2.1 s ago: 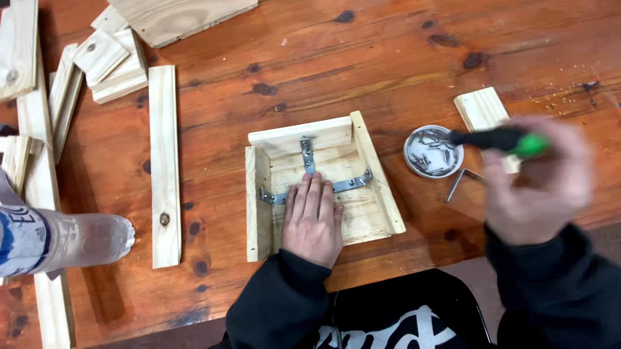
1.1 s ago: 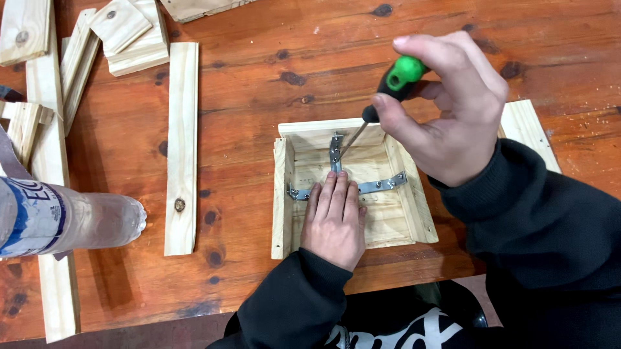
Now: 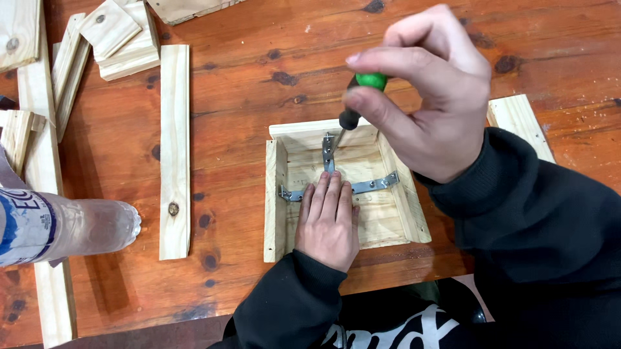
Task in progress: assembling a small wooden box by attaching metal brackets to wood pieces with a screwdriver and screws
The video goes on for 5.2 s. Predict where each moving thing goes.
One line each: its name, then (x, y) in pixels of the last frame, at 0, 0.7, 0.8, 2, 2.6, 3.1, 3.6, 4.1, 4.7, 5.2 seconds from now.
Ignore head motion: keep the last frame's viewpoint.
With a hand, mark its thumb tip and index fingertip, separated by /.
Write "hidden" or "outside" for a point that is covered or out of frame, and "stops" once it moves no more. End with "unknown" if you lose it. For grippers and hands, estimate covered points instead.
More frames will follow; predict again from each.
green and black screwdriver: (350, 116) (351, 111) (351, 111) (360, 97) (350, 112) (356, 104) (359, 99) (366, 106) stops
right hand: (348, 92)/(354, 60) (344, 82)/(353, 52) (348, 73)/(358, 49) (347, 90)/(359, 37) (365, 92)/(345, 41) (344, 83)/(363, 31) (355, 69)/(380, 17) (354, 72)/(386, 36) (404, 55)/(402, 22) (386, 72)/(388, 26)

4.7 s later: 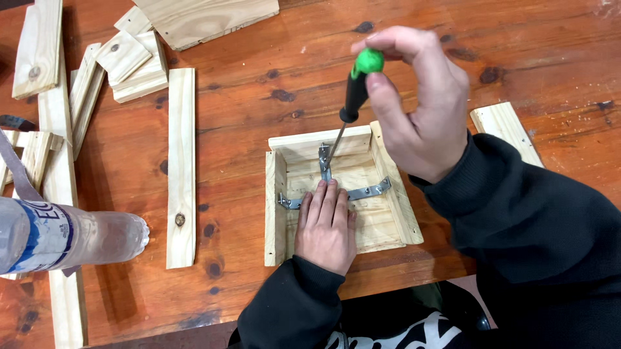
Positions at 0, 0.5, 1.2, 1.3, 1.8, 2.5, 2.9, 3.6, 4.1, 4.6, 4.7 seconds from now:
green and black screwdriver: (349, 112) (347, 114) (348, 119) (373, 111) (460, 172) hidden hidden hidden hidden hidden hidden
right hand: (377, 71)/(373, 44) (363, 86)/(361, 48) (353, 92)/(361, 42) (406, 76)/(410, 35) (471, 198)/(503, 192) (359, 168)/(352, 167) (319, 161)/(321, 160) (315, 166)/(320, 163) (312, 163)/(318, 159) stops

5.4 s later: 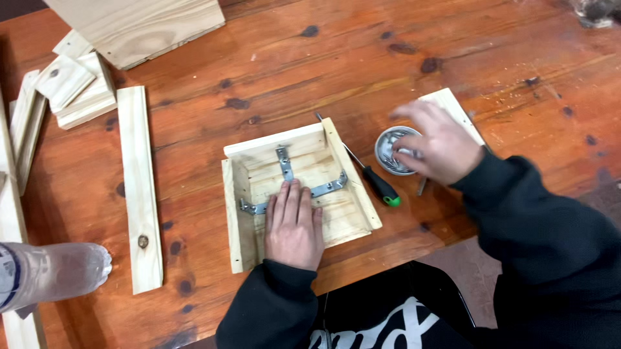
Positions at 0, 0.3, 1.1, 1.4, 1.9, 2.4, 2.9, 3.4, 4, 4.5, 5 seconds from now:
green and black screwdriver: (365, 169) (365, 169) (365, 169) (365, 169) (366, 170) (368, 171) (370, 172) (419, 205) (363, 215) (361, 214) (367, 208)
partly assembled wooden box: (297, 199) (297, 199) (297, 191) (283, 155) (275, 116) stops
small wooden side panel: (277, 146) (277, 146) (265, 97) (293, 113) (327, 192) (315, 199) (290, 159) (256, 172) (253, 168) (250, 167) (260, 169)
metal L-bracket: (286, 167) (286, 167) (281, 130) (318, 158) (349, 220) (344, 220) (313, 171) (282, 159) stops
small metal screw: hidden hidden hidden hidden hidden hidden (284, 183) (268, 193) (264, 189) stops
left hand: (320, 206)/(307, 189) (329, 208)/(308, 189) (340, 244)/(304, 188) (325, 203)/(291, 151) (305, 157)/(310, 140) (327, 211)/(324, 198) (296, 181)/(292, 166) (274, 169)/(269, 153) (271, 166)/(264, 148) (272, 165)/(260, 144) (269, 167)/(268, 148)
right hand: (392, 154)/(397, 146) (374, 146)/(374, 133) (288, 99)/(277, 84) (322, 119)/(310, 97) (349, 191)/(333, 175) (324, 196)/(328, 188) (372, 190)/(376, 167) (423, 222)/(418, 201) (383, 223)/(363, 218) (380, 220)/(361, 216) (380, 219)/(367, 209)

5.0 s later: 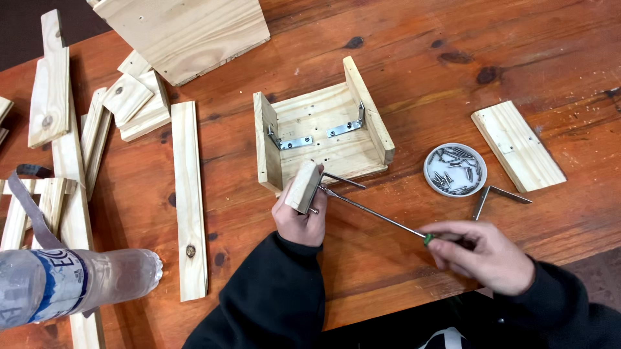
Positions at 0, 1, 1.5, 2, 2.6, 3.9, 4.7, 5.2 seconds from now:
green and black screwdriver: (417, 234) (420, 231) (426, 227) (424, 227) (432, 225) (450, 193) (407, 165) hidden
small wooden side panel: (305, 187) (298, 183) (299, 183) (297, 183) (296, 182) (288, 187) (320, 196) (330, 202)
metal L-bracket: (326, 175) (323, 173) (323, 174) (322, 173) (323, 173) (319, 176) (344, 185) (351, 190)
small metal screw: (322, 188) (320, 184) (321, 185) (321, 184) (321, 185) (316, 189) (339, 198) (345, 204)
small metal screw: (314, 210) (311, 209) (310, 209) (310, 209) (310, 207) (307, 213) (326, 221) (330, 225)
left hand: (317, 188)/(316, 170) (318, 186)/(314, 171) (318, 186)/(313, 170) (318, 186)/(313, 170) (320, 186)/(316, 169) (318, 187)/(306, 168) (337, 193)/(335, 179) (339, 199)/(339, 179)
right hand: (432, 247)/(416, 234) (439, 244)/(433, 228) (436, 240)/(437, 224) (434, 240)/(430, 221) (445, 236)/(436, 220) (450, 207)/(455, 195) (365, 212)/(363, 205) (347, 203)/(349, 199)

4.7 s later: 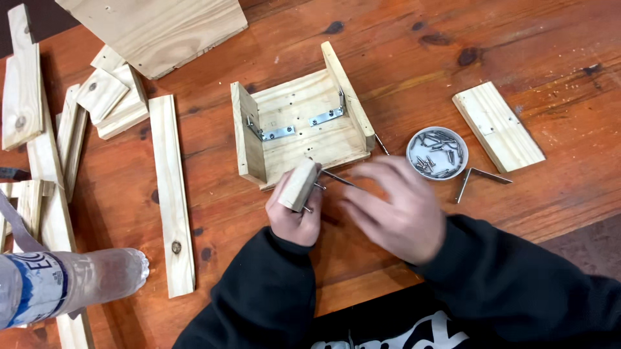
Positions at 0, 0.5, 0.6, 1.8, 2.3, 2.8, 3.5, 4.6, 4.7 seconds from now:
green and black screwdriver: (384, 149) hidden hidden (405, 181) (451, 159) (400, 214) (398, 219) (401, 212) (400, 207)
small wooden side panel: (300, 185) (310, 190) (313, 193) (299, 159) (296, 156) (286, 152) stops
metal L-bracket: (324, 173) (331, 177) (335, 180) (325, 165) (321, 171) (307, 164) stops
small metal screw: (308, 209) (312, 214) (313, 215) (301, 183) (298, 181) stops
left hand: (317, 181)/(315, 167) (320, 187)/(319, 166) (321, 188)/(321, 167) (305, 173)/(301, 166) (307, 171)/(300, 164) (294, 170)/(283, 151) (295, 174)/(277, 151) stops
right hand: (345, 198)/(342, 191) (326, 190)/(328, 186) (328, 194)/(330, 190) (408, 203)/(415, 177) (461, 176)/(454, 151) (420, 227)/(403, 208) (413, 222)/(401, 237) (408, 228)/(412, 210) (420, 215)/(415, 205)

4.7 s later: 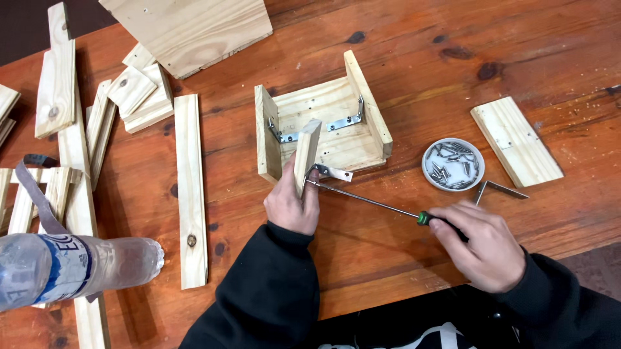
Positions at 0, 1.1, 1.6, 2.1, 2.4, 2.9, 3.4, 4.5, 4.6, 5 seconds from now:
green and black screwdriver: (414, 215) (417, 222) (451, 202) (418, 186) stops
small wooden side panel: (307, 157) (308, 157) (308, 157) (312, 160) (321, 165) (329, 167) (362, 197) (365, 204) (366, 204) (380, 211)
metal L-bracket: (325, 171) (328, 173) (330, 172) (334, 176) (338, 179) (342, 180) (371, 216) (521, 206) (516, 200) (506, 191)
small metal screw: (311, 181) (312, 185) (310, 184) (316, 187) (324, 189) (334, 197) (449, 172) hidden hidden hidden
left hand: (312, 173)/(298, 150) (316, 173)/(303, 155) (314, 174)/(301, 159) (320, 175)/(308, 156) (325, 179)/(316, 160) (331, 183)/(323, 163) (363, 203)/(359, 198) (367, 240)/(352, 181) (368, 232)/(355, 181) (375, 233)/(366, 191)
right hand: (433, 224)/(429, 214) (422, 236)/(433, 218) (461, 213)/(452, 191) (419, 196)/(424, 184) (387, 196)/(389, 180) (342, 200)/(337, 198) (446, 174)/(450, 169) (553, 221)/(548, 213) (545, 214)/(541, 209) (529, 196)/(533, 199)

